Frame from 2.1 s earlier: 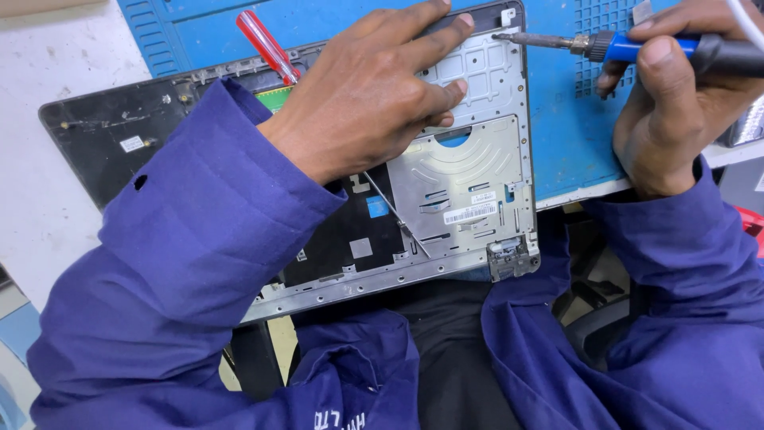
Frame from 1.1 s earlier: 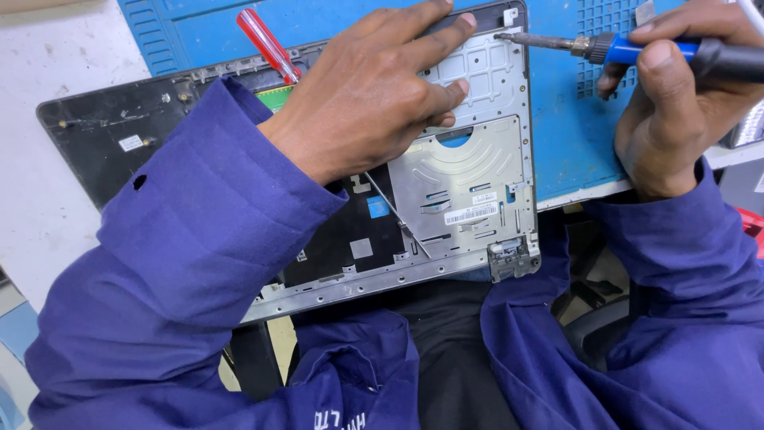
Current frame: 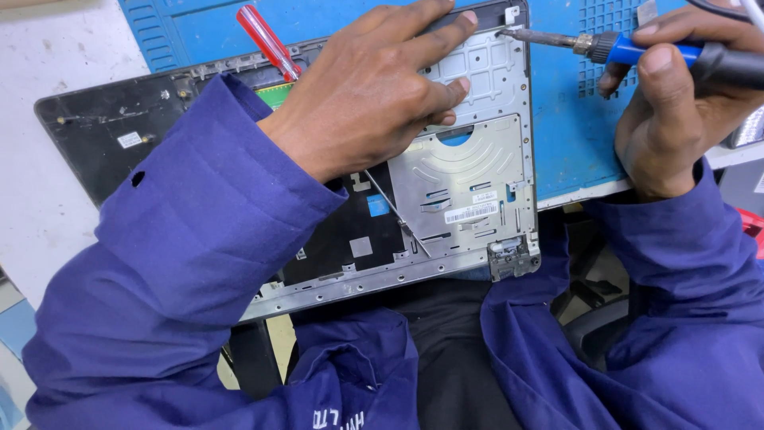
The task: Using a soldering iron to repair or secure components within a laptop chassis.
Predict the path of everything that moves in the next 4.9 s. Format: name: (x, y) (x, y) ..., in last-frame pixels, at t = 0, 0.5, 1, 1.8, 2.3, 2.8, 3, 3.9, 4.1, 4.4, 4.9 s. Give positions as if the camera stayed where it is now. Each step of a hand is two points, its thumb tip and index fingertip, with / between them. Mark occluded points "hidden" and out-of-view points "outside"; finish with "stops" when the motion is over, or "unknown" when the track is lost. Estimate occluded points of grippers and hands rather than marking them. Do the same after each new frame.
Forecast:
blue and black soldering iron: (671, 54) (674, 61) (668, 61) (672, 66) (666, 73) (637, 118) (616, 128) (613, 129) (613, 129) (656, 106) (666, 77)
right hand: (653, 55)/(679, 39) (654, 60)/(668, 46) (647, 63)/(665, 45) (649, 64)/(657, 52) (648, 77)/(659, 51) (611, 115)/(622, 90) (590, 117)/(593, 96) (582, 118)/(587, 99) (585, 119)/(589, 100) (630, 92)/(630, 73) (638, 70)/(637, 50)

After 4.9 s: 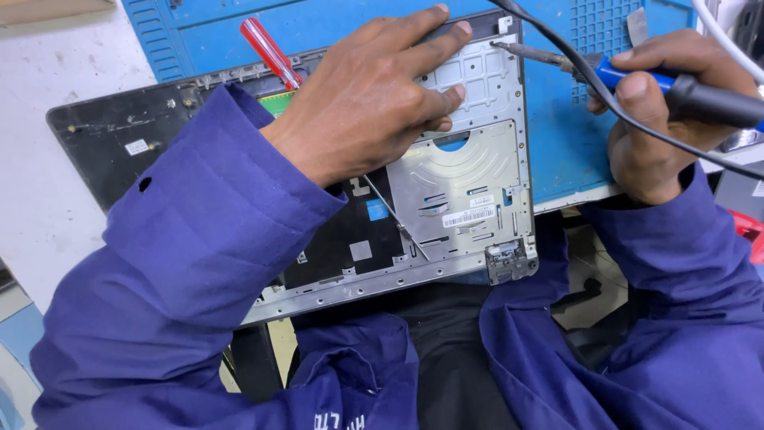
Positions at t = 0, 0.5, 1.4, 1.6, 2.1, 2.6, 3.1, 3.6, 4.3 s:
blue and black soldering iron: (654, 86) (647, 87) (644, 89) (641, 90) (651, 81) (664, 79) (637, 95) stops
left hand: (452, 114)/(447, 97) (443, 120)/(451, 99) (445, 116)/(451, 102) (446, 116)/(451, 103) (443, 128)/(453, 102) stops
right hand: (627, 79)/(626, 60) (624, 78)/(621, 61) (625, 79)/(617, 67) (618, 84)/(612, 71) (632, 76)/(620, 60) (638, 72)/(633, 54) (612, 84)/(609, 69) stops

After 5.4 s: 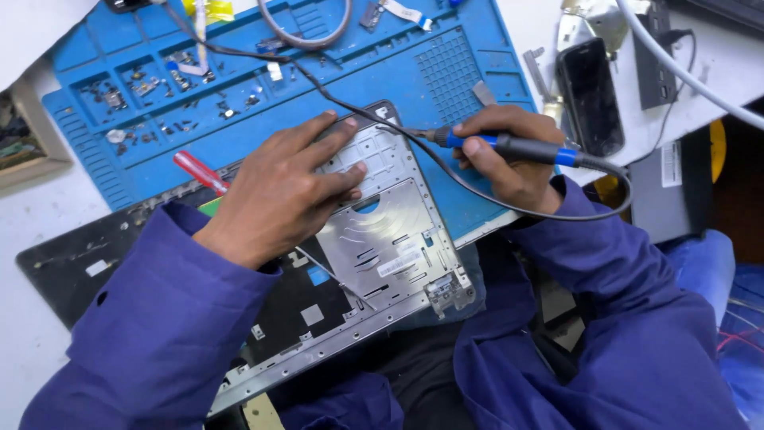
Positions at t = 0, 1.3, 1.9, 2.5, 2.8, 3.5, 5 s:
blue and black soldering iron: (489, 142) (485, 143) (486, 146) (485, 145) (487, 146) (484, 146) (497, 107)
right hand: (466, 139)/(458, 128) (464, 139)/(462, 130) (466, 144)/(464, 133) (465, 143)/(466, 131) (464, 145)/(466, 133) (464, 144)/(466, 131) (487, 96)/(486, 96)

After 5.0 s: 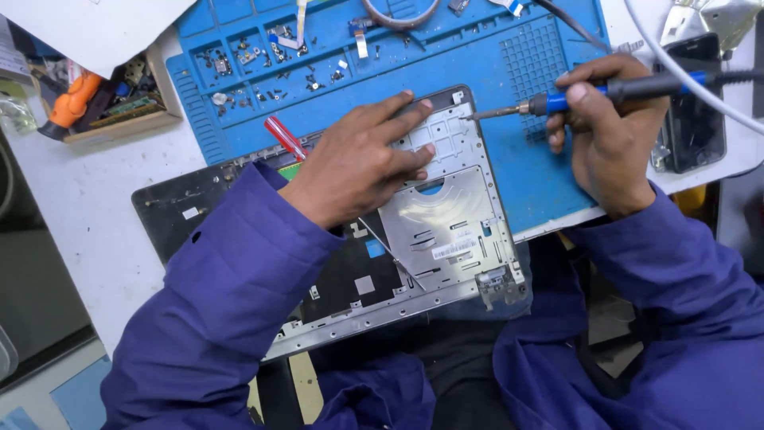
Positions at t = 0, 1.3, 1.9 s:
blue and black soldering iron: (585, 97) (573, 122) (582, 113)
right hand: (575, 85)/(573, 85) (553, 112)/(550, 103) (563, 99)/(555, 97)

